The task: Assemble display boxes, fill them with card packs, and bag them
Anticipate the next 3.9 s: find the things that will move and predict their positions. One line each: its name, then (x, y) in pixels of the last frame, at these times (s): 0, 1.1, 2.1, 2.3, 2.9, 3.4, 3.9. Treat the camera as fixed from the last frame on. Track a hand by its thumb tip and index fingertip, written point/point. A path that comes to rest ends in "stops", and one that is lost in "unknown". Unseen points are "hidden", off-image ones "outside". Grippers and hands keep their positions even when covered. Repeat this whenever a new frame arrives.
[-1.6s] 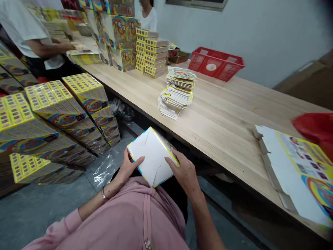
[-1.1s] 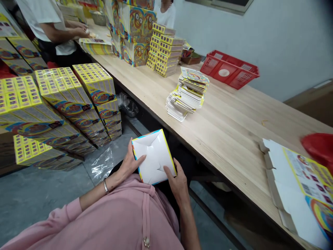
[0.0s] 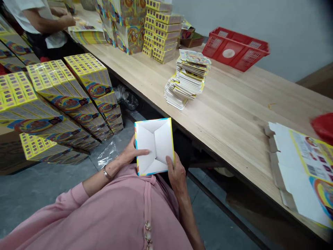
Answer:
printed display box with white interior: (155, 147) (238, 139) (218, 119) (218, 119) (217, 120) (219, 117) (223, 119)
left hand: (151, 149)/(144, 134) (216, 163)/(272, 180) (202, 117)/(198, 120) (201, 120)/(197, 121) (199, 119)/(194, 120) (197, 128)/(198, 128) (175, 101)/(178, 100)
right hand: (168, 157)/(171, 149) (236, 186)/(253, 178) (205, 124)/(205, 121) (204, 126)/(204, 121) (210, 122)/(206, 124) (207, 133)/(207, 129) (204, 130)/(200, 128)

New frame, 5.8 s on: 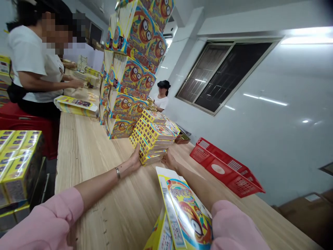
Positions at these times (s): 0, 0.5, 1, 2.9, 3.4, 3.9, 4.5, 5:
stack of five yellow card packs: (155, 139) (133, 151) (126, 156) (86, 168) hidden hidden hidden hidden
stack of three yellow card packs: (151, 157) (129, 178) (121, 185) (117, 190) stops
left hand: (139, 143)/(150, 146) (106, 157)/(125, 163) (99, 157)/(119, 161) (36, 142)/(93, 151) unknown

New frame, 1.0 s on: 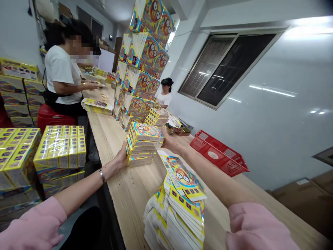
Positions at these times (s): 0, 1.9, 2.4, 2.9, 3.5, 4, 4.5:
stack of five yellow card packs: (144, 139) (137, 136) outside hidden hidden hidden hidden
left hand: (127, 141)/(138, 144) (123, 126)/(136, 131) outside/(90, 211) unknown
right hand: (163, 127)/(153, 133) (164, 130)/(148, 132) outside unknown

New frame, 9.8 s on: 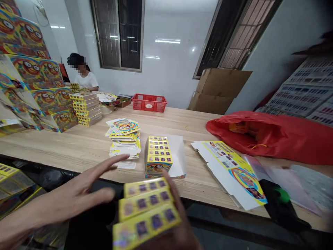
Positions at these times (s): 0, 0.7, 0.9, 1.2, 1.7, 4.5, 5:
stack of three yellow card packs: (147, 212) (198, 153) (189, 147) (181, 145) (176, 144) (173, 142) (173, 142)
pair of yellow card packs: hidden hidden hidden hidden hidden (74, 139) (76, 147)
single yellow cartoon card pack: hidden hidden hidden hidden hidden (79, 147) (80, 155)
left hand: (111, 188)/(121, 158) (163, 166)/(164, 152) (165, 165)/(165, 152) (164, 164)/(164, 152) (167, 164)/(164, 147) (74, 150)/(47, 143) (78, 163)/(62, 139)
right hand: (155, 240)/(158, 176) (208, 153)/(211, 142) (198, 144)/(199, 134) (183, 149)/(190, 133) (177, 153)/(182, 131) unknown

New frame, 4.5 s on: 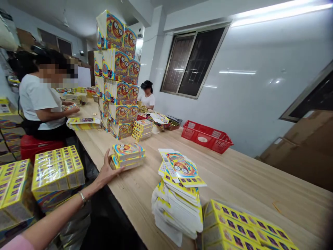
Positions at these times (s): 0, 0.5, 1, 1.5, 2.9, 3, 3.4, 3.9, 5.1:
pair of yellow card packs: (128, 153) (127, 164) (128, 165) (130, 166) outside hidden outside outside outside
single yellow cartoon card pack: (129, 164) (127, 176) (128, 177) (130, 176) stops
left hand: (124, 165)/(109, 148) (123, 183)/(121, 150) (121, 179)/(125, 155) (118, 174)/(124, 155) unknown

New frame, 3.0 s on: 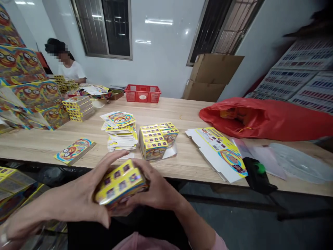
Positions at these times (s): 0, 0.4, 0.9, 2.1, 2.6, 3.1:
pair of yellow card packs: (121, 186) (195, 141) (180, 138) (177, 137) (172, 139) (172, 139)
right hand: (126, 207)/(129, 160) (204, 145)/(204, 138) (186, 140)/(184, 136) (178, 142)/(180, 130) (176, 136)/(180, 119) (164, 129)/(162, 122)

